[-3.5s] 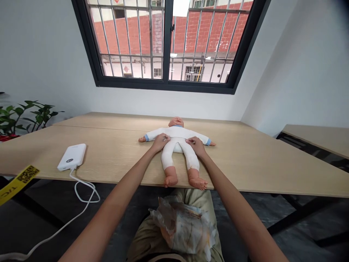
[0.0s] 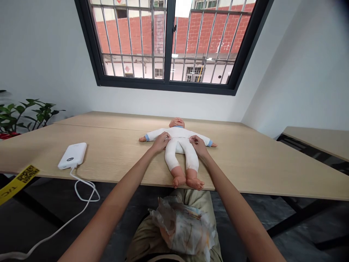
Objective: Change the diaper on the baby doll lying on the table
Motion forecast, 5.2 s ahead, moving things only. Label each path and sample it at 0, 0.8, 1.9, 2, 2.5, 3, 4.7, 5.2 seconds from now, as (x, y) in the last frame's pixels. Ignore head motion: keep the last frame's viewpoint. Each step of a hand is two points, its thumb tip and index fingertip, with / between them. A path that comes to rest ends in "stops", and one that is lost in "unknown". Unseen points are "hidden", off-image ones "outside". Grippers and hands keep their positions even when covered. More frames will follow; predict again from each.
left hand: (170, 138)/(171, 140) (173, 140)/(173, 139) (171, 136)/(171, 138) (170, 137)/(171, 138) (171, 141)/(171, 139) (171, 141)/(170, 140) (164, 140)/(163, 139) (162, 141)/(164, 138)

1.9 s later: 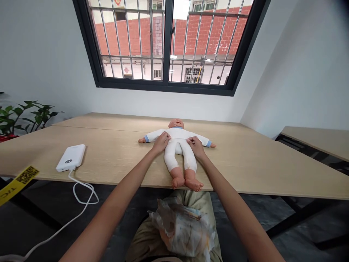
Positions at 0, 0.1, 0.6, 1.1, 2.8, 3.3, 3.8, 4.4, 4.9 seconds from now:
left hand: (170, 137)/(170, 139) (170, 138)/(170, 139) (171, 142)/(170, 140) (170, 142)/(170, 141) (163, 141)/(163, 140) (161, 142)/(163, 139) unknown
right hand: (188, 140)/(188, 141) (188, 140)/(188, 141) (187, 143)/(186, 141) (189, 143)/(187, 142) (194, 142)/(194, 143) (192, 142)/(193, 140) (193, 142)/(193, 141) (195, 143)/(196, 141) (196, 143)/(196, 143)

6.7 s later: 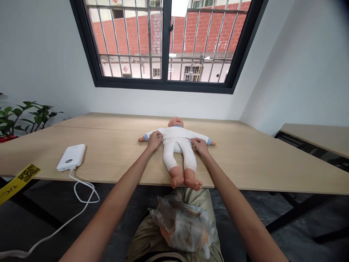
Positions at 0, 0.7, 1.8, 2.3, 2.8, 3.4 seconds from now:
white diaper with orange print: (183, 226) (186, 229) (201, 209) (210, 223) (221, 245) (215, 209)
left hand: (160, 137)/(162, 136) (176, 223)/(171, 231) (194, 251)/(197, 224) (191, 218)/(196, 216) (219, 245)/(231, 246) (202, 228)/(212, 227)
right hand: (193, 140)/(190, 140) (196, 207)/(193, 210) (221, 210)/(218, 206) (229, 241)/(225, 239) (251, 207)/(212, 207) (230, 206)/(225, 189)

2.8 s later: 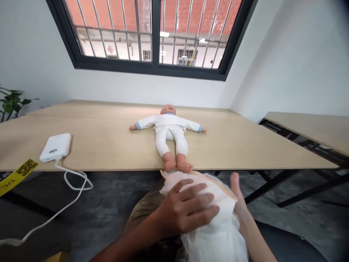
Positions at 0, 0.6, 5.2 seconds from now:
white diaper with orange print: (207, 213) (204, 185) (170, 151)
left hand: (206, 212)/(216, 211) (192, 200)/(200, 199) (169, 129)/(166, 127)
right hand: (234, 181)/(201, 183) (217, 181)/(213, 168) (187, 123)/(186, 126)

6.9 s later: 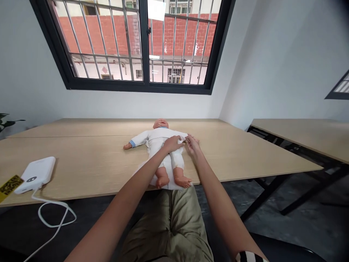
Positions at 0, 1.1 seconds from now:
left hand: (184, 144)/(182, 141) (172, 132)/(171, 135)
right hand: (186, 136)/(188, 134) (180, 140)/(180, 138)

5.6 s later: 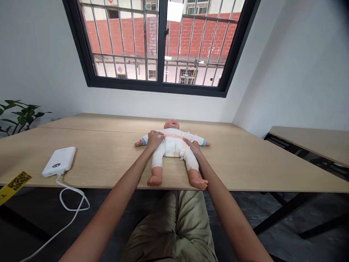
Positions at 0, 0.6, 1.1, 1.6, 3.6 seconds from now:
left hand: (163, 136)/(164, 135) (152, 128)/(154, 126) (185, 154)/(188, 145) stops

